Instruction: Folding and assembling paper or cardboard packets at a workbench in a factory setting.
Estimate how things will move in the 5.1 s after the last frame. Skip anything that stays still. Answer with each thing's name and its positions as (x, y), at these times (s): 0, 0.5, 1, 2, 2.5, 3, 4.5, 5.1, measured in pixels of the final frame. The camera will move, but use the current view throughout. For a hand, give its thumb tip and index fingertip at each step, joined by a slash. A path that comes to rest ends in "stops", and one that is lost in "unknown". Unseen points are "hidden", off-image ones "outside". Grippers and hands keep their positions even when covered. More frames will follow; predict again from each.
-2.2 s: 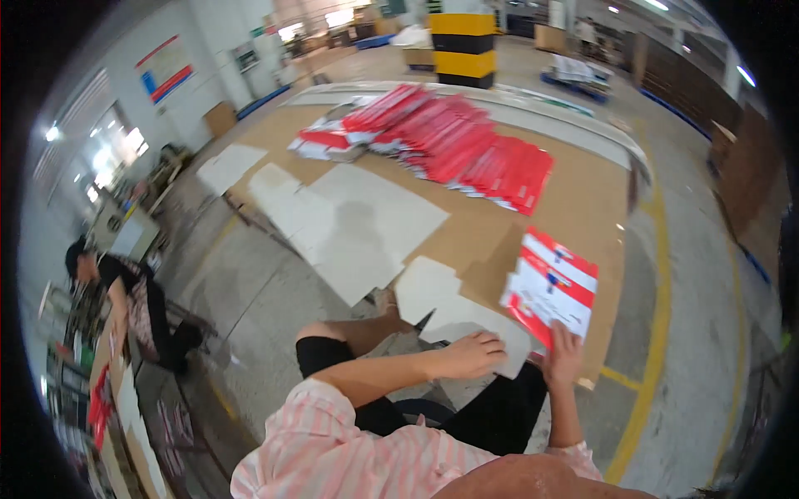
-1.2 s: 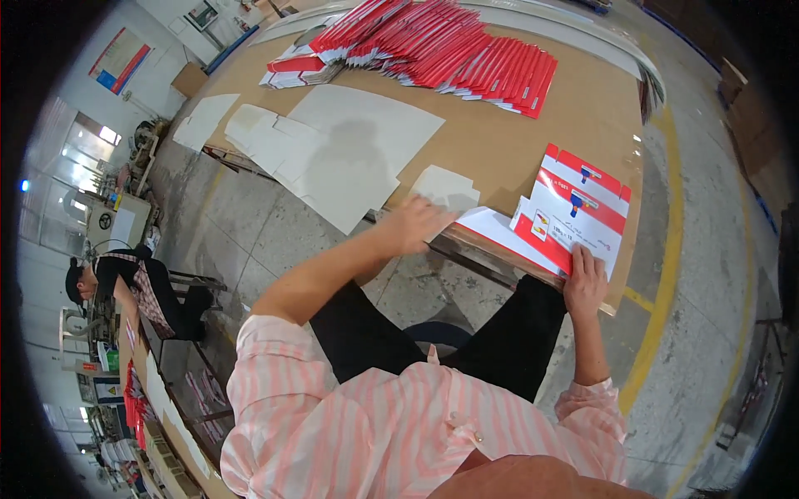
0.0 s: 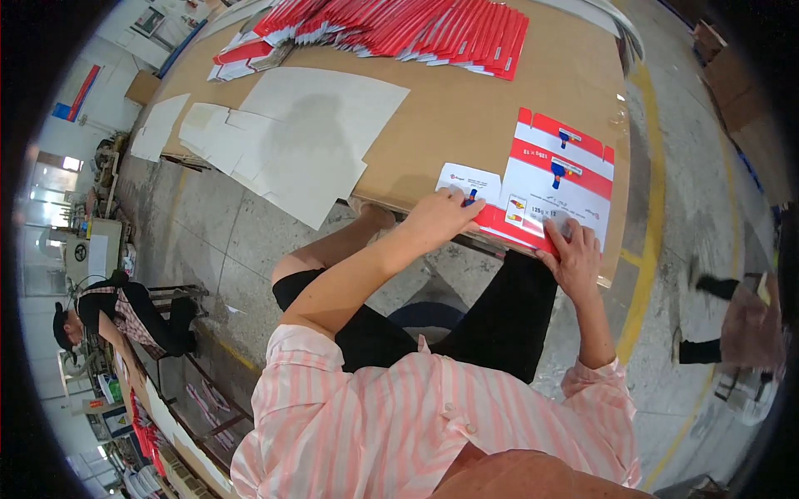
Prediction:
red and white carton blank: (543, 193) (546, 188) (548, 162) hidden hidden hidden hidden hidden
red and white carton blank: (297, 140) (297, 140) (297, 140) (314, 110) (494, 196) (527, 190) (516, 170) (513, 190)
left hand: (473, 230)/(474, 202) (491, 203)/(501, 183) (408, 214)/(414, 186) (314, 183)/(317, 173) (432, 222)/(433, 201) (509, 236)/(504, 223) (498, 186)/(499, 163) (411, 225)/(412, 207)
right hand: (541, 251)/(552, 223) (538, 250)/(546, 226) (585, 242)/(585, 223) (489, 198)/(483, 172) (601, 289)/(602, 282) (595, 269)/(610, 245) (561, 234)/(561, 205) (557, 238)/(552, 212)

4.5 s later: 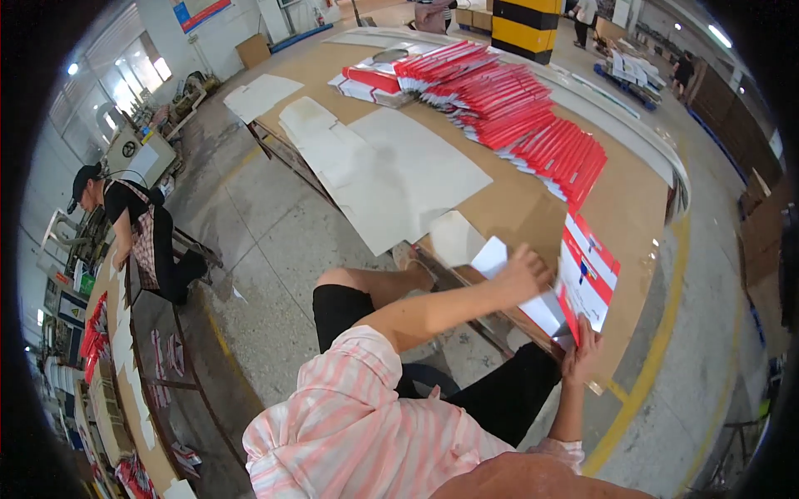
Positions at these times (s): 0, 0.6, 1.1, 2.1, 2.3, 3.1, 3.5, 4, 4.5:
red and white carton blank: (556, 281) (548, 296) (551, 293) (560, 299) (563, 295) (614, 258) (577, 179) hidden hidden
red and white carton blank: (387, 175) (387, 175) (387, 175) (387, 175) (387, 175) (387, 175) (387, 175) (445, 221) (556, 306)
left hand: (540, 286)/(549, 268) (462, 291)/(469, 277) (451, 263)/(443, 265) (508, 309)/(516, 284) (514, 301)/(526, 282) (387, 261)/(399, 229) (371, 254)/(388, 225) (463, 293)/(469, 284) (494, 303)/(496, 290)
right hand: (575, 341)/(583, 317) (570, 344)/(574, 321) (574, 346)/(579, 320) (544, 342)/(561, 320) (546, 338)/(564, 319) (647, 294)/(650, 279) (588, 197)/(590, 196) (507, 309)/(507, 283) (593, 391)/(599, 385)

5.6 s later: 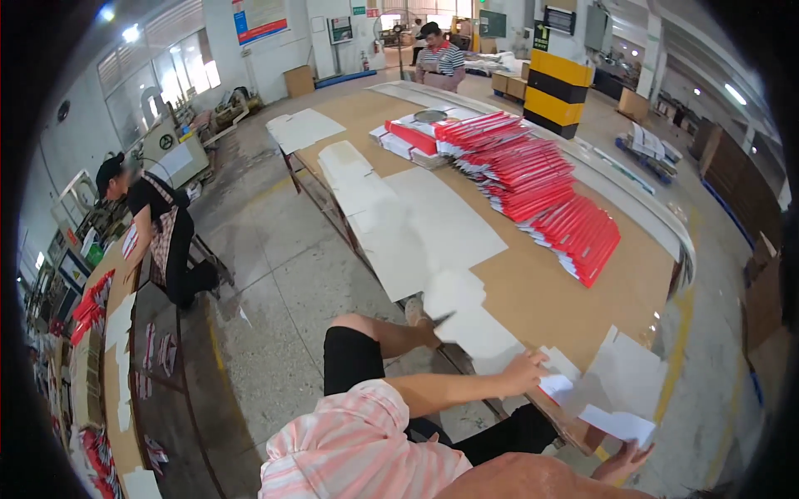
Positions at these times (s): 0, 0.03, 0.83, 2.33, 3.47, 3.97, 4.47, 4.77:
red and white carton blank: (568, 372) (574, 376) (559, 345) (556, 365) (566, 384) (622, 312) hidden hidden
red and white carton blank: (412, 225) (412, 225) (412, 225) (412, 225) (412, 225) (412, 225) (437, 234) (426, 238)
left hand: (535, 378)/(543, 376) (541, 385)/(550, 383) (538, 356)/(545, 336) (475, 304)/(476, 309) (511, 403)/(521, 396) (392, 308)/(410, 277) (410, 292)/(420, 284) (433, 279)/(443, 270)
right hand: (622, 438)/(638, 433) (629, 434)/(642, 429) (565, 399)/(578, 376) (565, 407)/(577, 384) (519, 422)/(519, 415) (647, 362)/(651, 347) (631, 307)/(639, 302) (533, 363)/(542, 343)

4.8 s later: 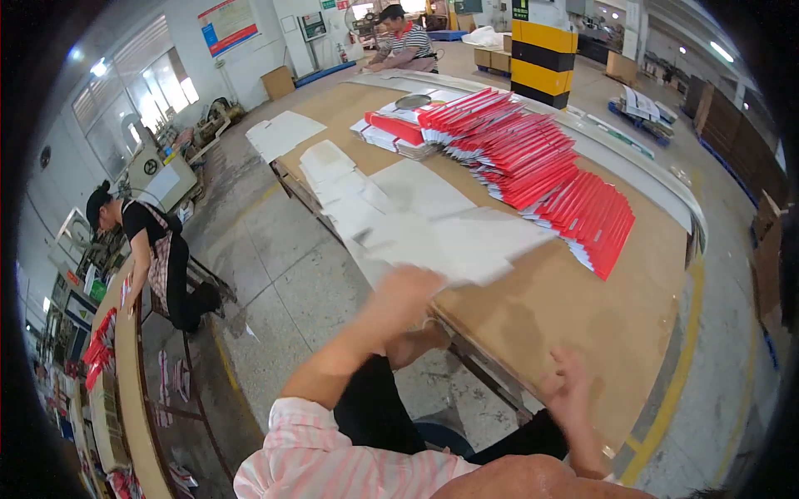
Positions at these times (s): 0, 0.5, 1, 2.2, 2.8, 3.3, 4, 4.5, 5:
red and white carton blank: (418, 243) (544, 354) (574, 358) (573, 350) (575, 352) (579, 351) (580, 359) (577, 363) (578, 380)
left hand: (429, 295)/(440, 284) (491, 366)/(494, 353) (553, 404)/(559, 392) (538, 419)/(542, 408) (509, 339)/(499, 329) (477, 320)/(482, 307) (509, 335)/(508, 331) (529, 378)/(542, 359) (530, 394)/(543, 386)
right hand: (548, 372)/(556, 350) (608, 447)/(613, 440) (618, 432)/(636, 415) (584, 396)/(594, 374) (576, 401)/(588, 378) (578, 406)/(589, 382) (576, 403)/(589, 382) (553, 406)/(575, 387) (524, 423)/(520, 417)

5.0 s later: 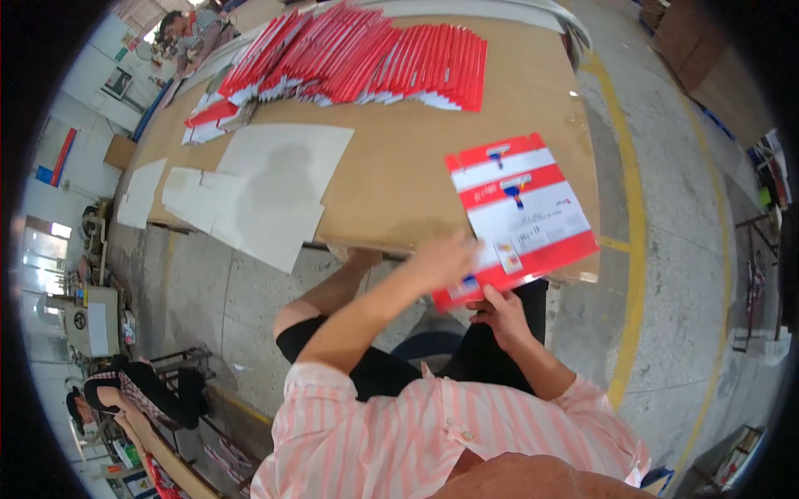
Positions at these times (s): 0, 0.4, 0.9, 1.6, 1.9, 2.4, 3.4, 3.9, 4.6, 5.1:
red and white carton blank: (518, 218) (527, 176) (464, 73) hidden hidden hidden hidden hidden hidden hidden
red and white carton blank: (262, 190) (262, 190) (250, 188) (460, 226) (491, 226) (503, 211) (500, 209) (488, 212) (481, 212) (495, 210)
left hand: (468, 263)/(478, 247) (300, 261)/(285, 231) (267, 273)/(264, 256) (385, 270)/(384, 241) (451, 241)/(434, 237) (509, 242)/(508, 224) (489, 256)/(487, 244) (399, 243)/(392, 242) (359, 226)/(351, 221) (409, 235)/(402, 225)
right hand: (480, 294)/(475, 289) (600, 192)/(592, 172) (474, 89)/(479, 90) (567, 278)/(568, 265) (584, 296)/(582, 283) (573, 258)/(590, 229) (544, 251)/(541, 222) (536, 252)/(525, 223) (535, 252)/(524, 225) (518, 261)/(520, 231)

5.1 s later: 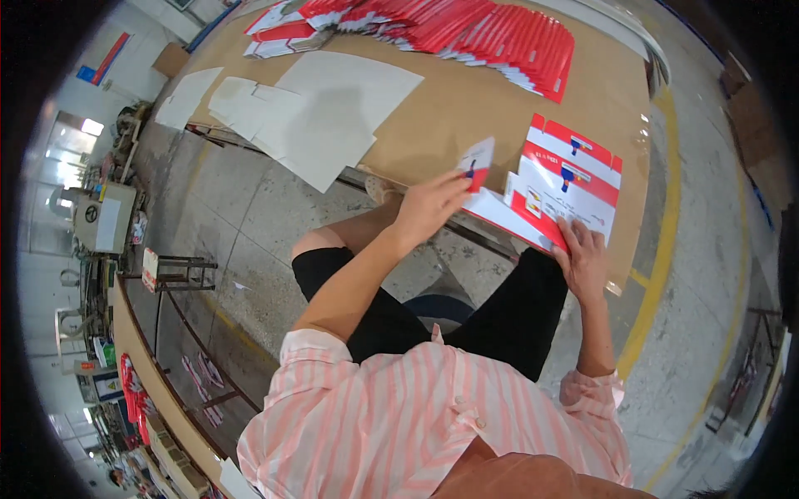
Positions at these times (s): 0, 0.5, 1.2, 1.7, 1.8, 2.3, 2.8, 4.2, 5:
red and white carton blank: (547, 193) (552, 195) (574, 207) (559, 88) (575, 84) hidden hidden hidden hidden
red and white carton blank: (318, 115) (318, 115) (318, 115) (318, 115) (318, 115) (376, 116) (515, 200) (521, 199) (510, 178)
left hand: (460, 190)/(455, 180) (489, 219)/(494, 192) (457, 209)/(465, 188) (310, 202)/(306, 169) (331, 193)/(332, 161) (389, 189)/(390, 184) (458, 215)/(455, 202) (531, 228)/(542, 214) (428, 175)/(420, 158)
right hand: (553, 249)/(563, 221) (541, 251)/(556, 224) (569, 282)/(568, 266) (582, 106)/(582, 100) (576, 89)/(581, 85) (507, 187)/(498, 157) (610, 289)/(614, 282) (573, 209)/(594, 189) (539, 229)/(537, 199)

